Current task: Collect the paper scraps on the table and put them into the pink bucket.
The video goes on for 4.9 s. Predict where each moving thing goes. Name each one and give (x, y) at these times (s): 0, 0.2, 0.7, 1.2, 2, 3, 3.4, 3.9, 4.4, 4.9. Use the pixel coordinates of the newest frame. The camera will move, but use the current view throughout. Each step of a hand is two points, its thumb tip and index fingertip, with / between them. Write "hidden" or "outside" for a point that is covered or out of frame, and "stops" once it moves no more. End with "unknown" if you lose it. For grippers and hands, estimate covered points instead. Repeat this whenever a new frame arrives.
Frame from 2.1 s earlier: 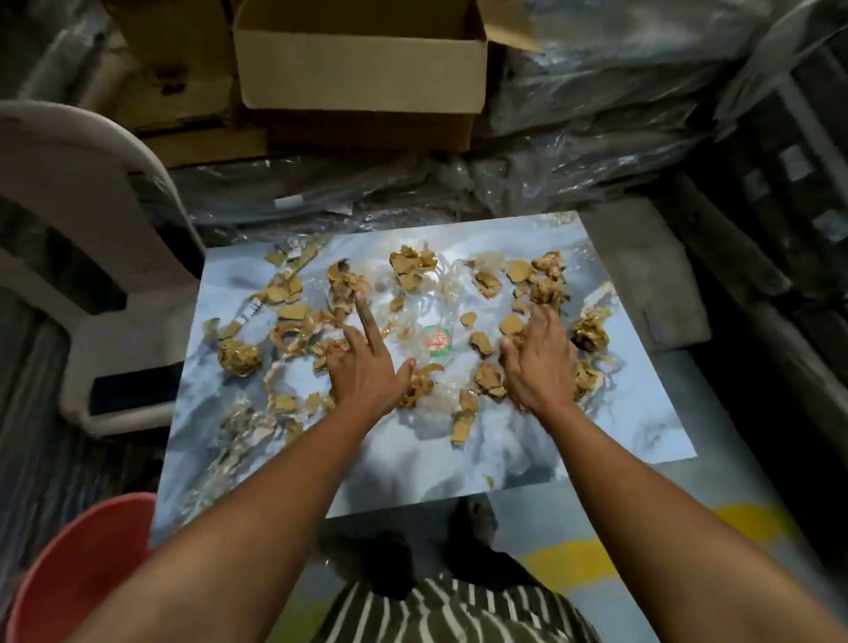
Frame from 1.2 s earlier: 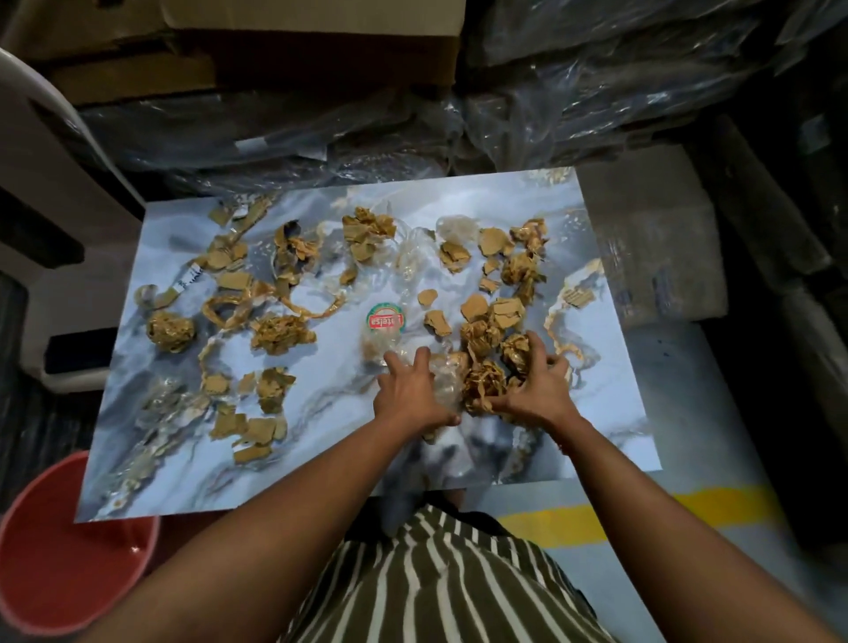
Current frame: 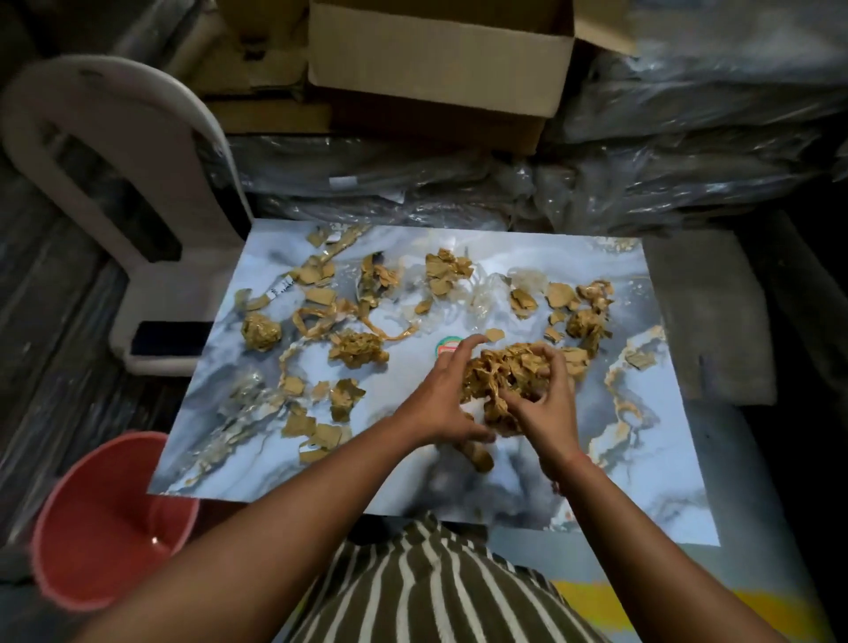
bunch of crumpled brown paper scraps: (506, 375) (479, 360) (328, 356) (150, 446) (193, 492) stops
bunch of clear plastic and cardboard scraps: (311, 418) (311, 418) (311, 418) (311, 418) (311, 418) (311, 418) (303, 421) (296, 411) (300, 403) (277, 354)
left hand: (496, 437)/(486, 338) (480, 432)/(467, 339) (276, 418)/(237, 362) (37, 501)/outside (28, 533)/outside (281, 445)/(223, 390) (299, 451)/(274, 369) (303, 455)/(299, 378) (291, 420)/(305, 395) (285, 372)/(286, 345)
right hand: (500, 392)/(528, 349) (460, 383)/(482, 331) (245, 409)/(253, 342) (8, 489)/outside (52, 500)/(21, 460) (362, 401)/(393, 338) (347, 464)/(374, 370) (297, 452)/(318, 382) (312, 434)/(312, 400) (309, 385)/(294, 360)

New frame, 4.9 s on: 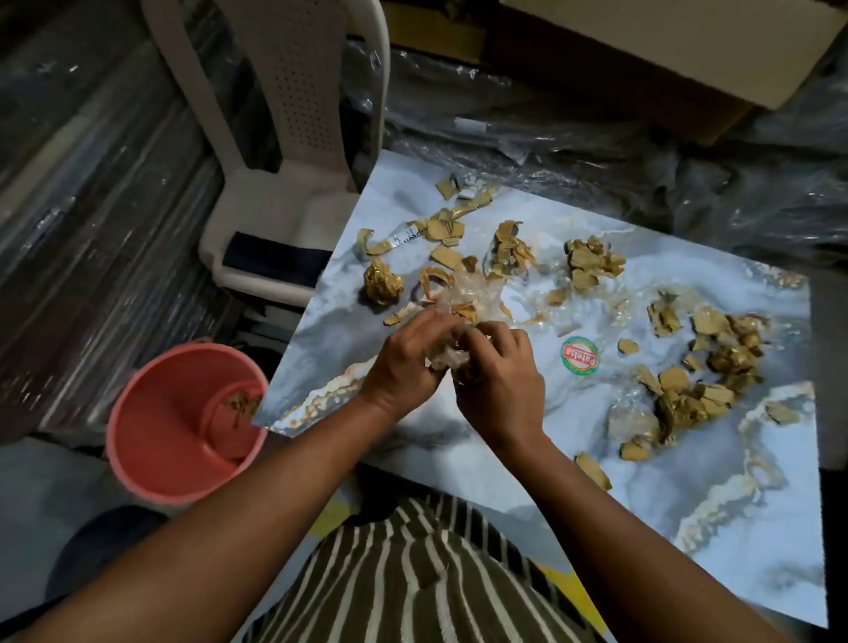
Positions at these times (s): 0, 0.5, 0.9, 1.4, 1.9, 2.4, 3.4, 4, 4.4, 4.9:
bunch of clear plastic and cardboard scraps: (457, 331) (353, 292) (180, 348) (138, 434) (182, 424) hidden hidden hidden hidden (218, 408)
bunch of brown paper wads and tape strips: (435, 285) (435, 285) (435, 285) (435, 285) (435, 285) (435, 285) (442, 301) (426, 301) (425, 314) (404, 317)
left hand: (448, 349)/(461, 322) (353, 320)/(351, 293) (166, 389)/(148, 360) (128, 469)/(105, 438) (182, 459)/(128, 428) (155, 406)/(81, 358) (379, 313)/(373, 213) (404, 324)/(430, 240) (431, 329)/(438, 288) (396, 330)/(411, 269)
right hand: (468, 368)/(460, 337) (383, 330)/(368, 306) (189, 374)/(170, 356) (159, 443)/(127, 435) (177, 446)/(176, 393) (151, 398)/(149, 337) (469, 338)/(513, 253) (432, 336)/(453, 256) (415, 332)/(427, 285) (401, 336)/(402, 297)

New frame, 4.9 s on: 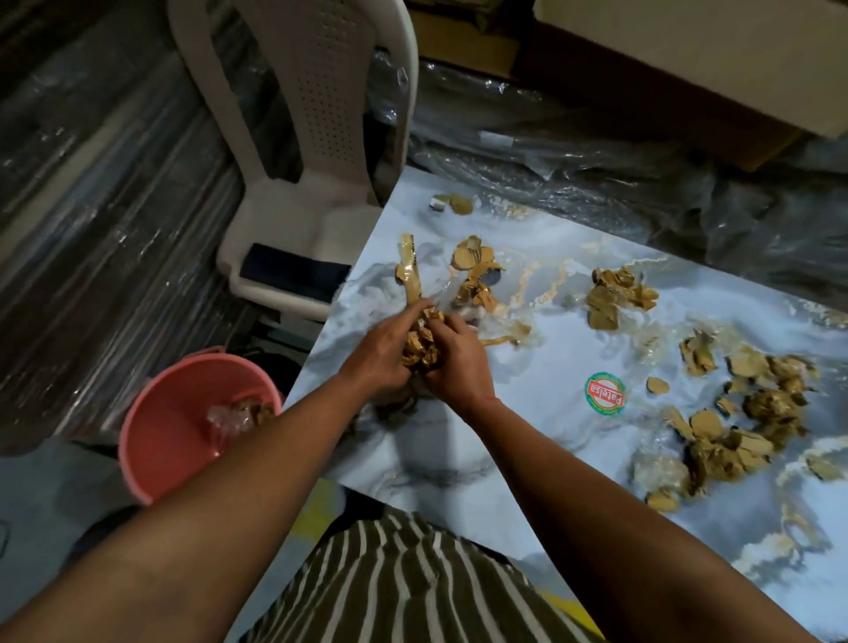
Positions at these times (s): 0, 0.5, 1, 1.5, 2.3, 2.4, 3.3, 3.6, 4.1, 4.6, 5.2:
bunch of brown paper wads and tape strips: (421, 342) (354, 349) (189, 413) (189, 436) (236, 425) stops
bunch of cardboard bits and clear tape: (477, 278) (477, 278) (477, 278) (477, 278) (477, 278) (477, 278) (477, 278) (477, 278) (477, 278) (477, 272) (458, 290)
left hand: (413, 363)/(431, 300) (319, 370)/(326, 310) (118, 451)/(90, 388) (139, 473)/(97, 421) (175, 471)/(113, 425) (175, 458)/(112, 411) (405, 367)/(339, 280) (445, 359)/(374, 294) (462, 339)/(432, 247) (453, 344)/(453, 256) (435, 328)/(443, 249)
right hand: (418, 368)/(420, 327) (338, 364)/(328, 338) (109, 451)/(99, 407) (146, 482)/(123, 427) (191, 461)/(150, 415) (181, 458)/(151, 399) (433, 341)/(461, 280) (558, 296)/(597, 269) (566, 293)/(602, 266) (479, 236)/(517, 210) (443, 314)/(455, 269)

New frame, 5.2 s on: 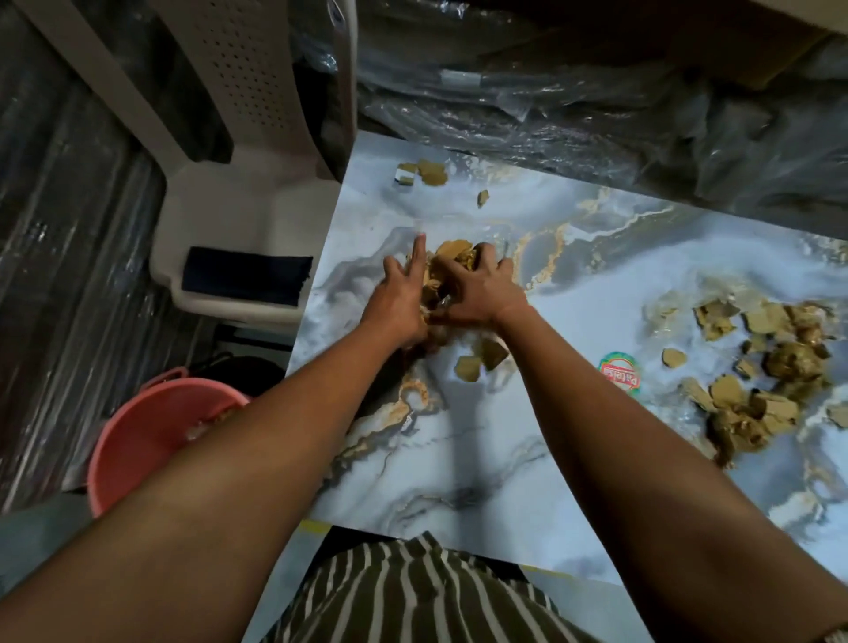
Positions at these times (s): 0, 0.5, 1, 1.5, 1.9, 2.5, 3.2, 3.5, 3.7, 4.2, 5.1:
bunch of cardboard bits and clear tape: (444, 278) (455, 316) (427, 338) (243, 400) (123, 470) (157, 470) (129, 504) hidden hidden hidden hidden
left hand: (424, 332)/(422, 237) (443, 340)/(448, 305) (419, 365)/(419, 333) (239, 418)/(224, 387) (111, 506)/(96, 473) (164, 496)/(113, 474) (117, 465)/(43, 419) (201, 381)/(184, 332) (288, 366)/(278, 312) (376, 283)/(367, 230) (503, 256)/(505, 221)
right hand: (432, 316)/(438, 257) (449, 336)/(444, 311) (422, 360)/(413, 337) (225, 424)/(214, 402) (107, 499)/(90, 481) (153, 487)/(137, 446) (122, 473)/(87, 395) (252, 409)/(237, 328) (338, 405)/(346, 340) (418, 352)/(422, 315) (464, 377)/(469, 341)

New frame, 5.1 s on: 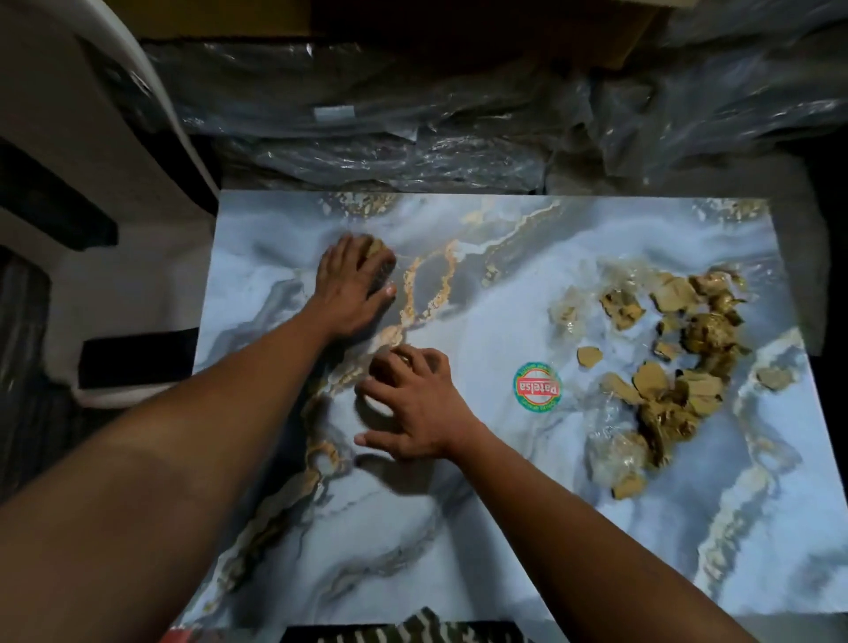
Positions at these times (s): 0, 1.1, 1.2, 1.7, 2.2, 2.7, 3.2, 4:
wad of clear plastic with cardboard pieces: (640, 440) (640, 440) (640, 440) (615, 439) (625, 448) (612, 447) (615, 455) (570, 512)
left hand: (390, 289)/(387, 252) (413, 421)/(372, 364) (448, 424)/(412, 363) (618, 494)/(574, 397) (626, 531)/(607, 398) (608, 498)/(591, 388) (619, 486)/(609, 439) (560, 499)/(562, 462)
right hand: (363, 431)/(368, 388) (617, 524)/(652, 504) (592, 535)/(640, 496) (635, 498)/(656, 444) (646, 511)/(665, 400) (611, 507)/(636, 388) (610, 489)/(607, 429) (567, 505)/(559, 464)

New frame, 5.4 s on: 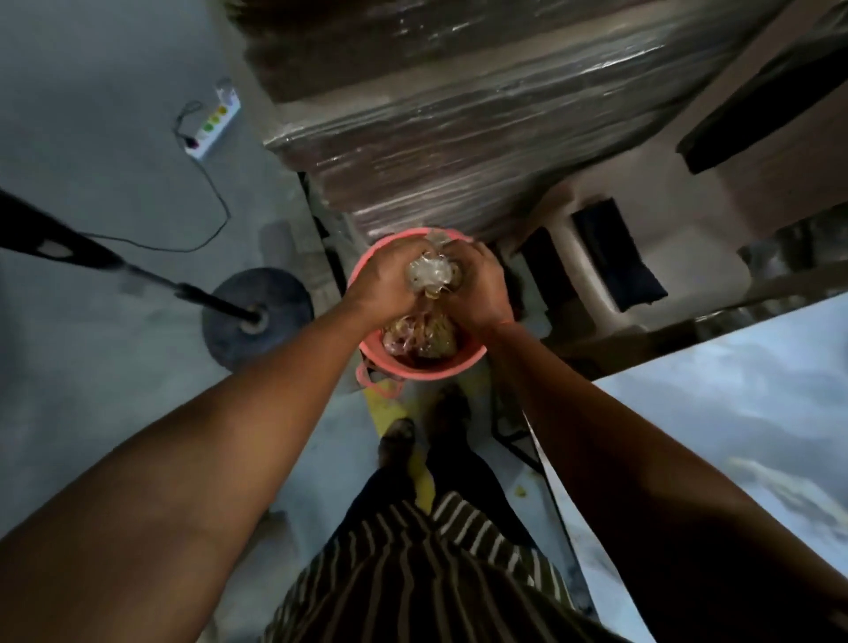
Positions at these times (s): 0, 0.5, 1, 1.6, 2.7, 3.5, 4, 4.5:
wad of clear plastic with cardboard pieces: (432, 272) (419, 298) (413, 312) (413, 312) (413, 312) hidden hidden hidden
left hand: (429, 288)/(433, 257) (404, 313)/(401, 267) (402, 318)/(400, 264) (533, 340)/(568, 269) outside outside outside outside
right hand: (429, 303)/(440, 256) (434, 313)/(451, 264) (430, 316)/(435, 269) (554, 370)/(599, 319) outside outside outside outside

